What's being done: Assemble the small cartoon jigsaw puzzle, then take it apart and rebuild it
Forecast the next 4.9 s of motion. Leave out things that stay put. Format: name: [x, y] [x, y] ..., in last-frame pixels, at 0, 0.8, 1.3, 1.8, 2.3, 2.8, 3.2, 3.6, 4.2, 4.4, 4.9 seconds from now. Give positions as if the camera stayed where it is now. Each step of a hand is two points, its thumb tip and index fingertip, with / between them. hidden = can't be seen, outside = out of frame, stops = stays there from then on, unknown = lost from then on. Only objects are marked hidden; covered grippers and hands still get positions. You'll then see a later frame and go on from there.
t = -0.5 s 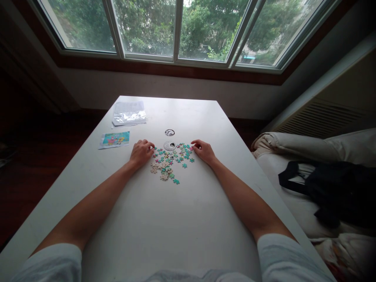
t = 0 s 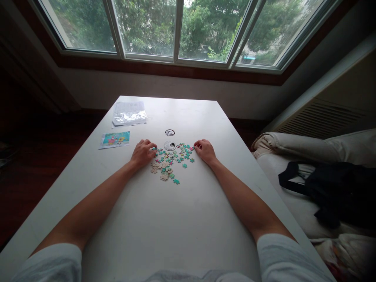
left hand: [156, 150]/[157, 148] [169, 173]/[175, 154] [167, 165]/[172, 152] [165, 159]/[169, 156] [167, 164]/[168, 161] [170, 164]/[171, 162] [171, 164]/[171, 163] [169, 166]/[170, 164] [172, 164]/[173, 163] [171, 163]/[171, 162] [168, 160]/[169, 160]
right hand: [196, 146]/[195, 147] [175, 179]/[180, 171] [176, 165]/[181, 164] [175, 165]/[174, 162] [173, 168]/[173, 166] [172, 166]/[175, 162] [173, 165]/[175, 163] [174, 165]/[175, 163] [175, 164]/[176, 163] [175, 165]/[175, 163] [173, 166]/[173, 165]

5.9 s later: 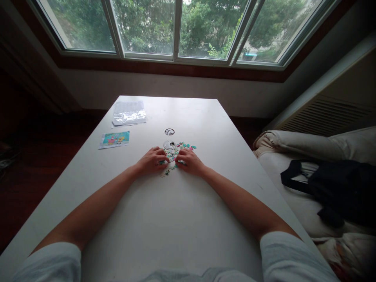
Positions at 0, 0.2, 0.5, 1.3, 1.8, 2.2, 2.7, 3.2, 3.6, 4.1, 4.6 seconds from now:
left hand: [167, 165]/[169, 163] [167, 167]/[167, 165] [167, 167]/[168, 165] [166, 161]/[166, 163] [163, 170]/[159, 166] [162, 173]/[160, 168] [166, 173]/[165, 170] [169, 164]/[168, 167] [163, 160]/[162, 161] [160, 163]/[162, 161] [161, 159]/[161, 160]
right hand: [176, 163]/[176, 163] [177, 163]/[176, 163] [180, 159]/[178, 161] [174, 169]/[174, 168] [173, 171]/[172, 169] [172, 176]/[171, 173] [175, 168]/[174, 167] [175, 168]/[176, 164] [177, 166]/[174, 164] [174, 166]/[172, 164] [173, 167]/[170, 162]

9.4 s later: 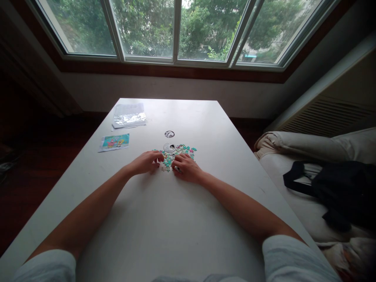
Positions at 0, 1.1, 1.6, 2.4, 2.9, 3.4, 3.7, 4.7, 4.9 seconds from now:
left hand: [158, 164]/[162, 164] [156, 154]/[157, 156] [154, 159]/[156, 161] [154, 160]/[157, 161] [156, 161]/[157, 162] [157, 164]/[158, 164] [153, 164]/[154, 162] [164, 170]/[164, 169] [165, 169]/[164, 168]

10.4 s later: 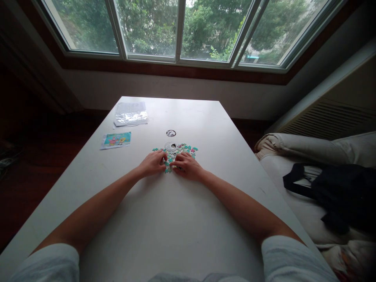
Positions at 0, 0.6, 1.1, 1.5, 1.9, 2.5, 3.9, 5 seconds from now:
left hand: [164, 165]/[167, 162] [165, 161]/[167, 157] [164, 158]/[165, 156] [164, 158]/[165, 156] [160, 154]/[163, 154] [166, 162]/[169, 156] [157, 153]/[162, 150] [155, 153]/[158, 155]
right hand: [174, 170]/[170, 166] [174, 167]/[173, 166] [175, 165]/[173, 164] [174, 168]/[170, 160] [180, 158]/[176, 153] [178, 163]/[175, 159] [185, 154]/[182, 147] [185, 154]/[182, 148]

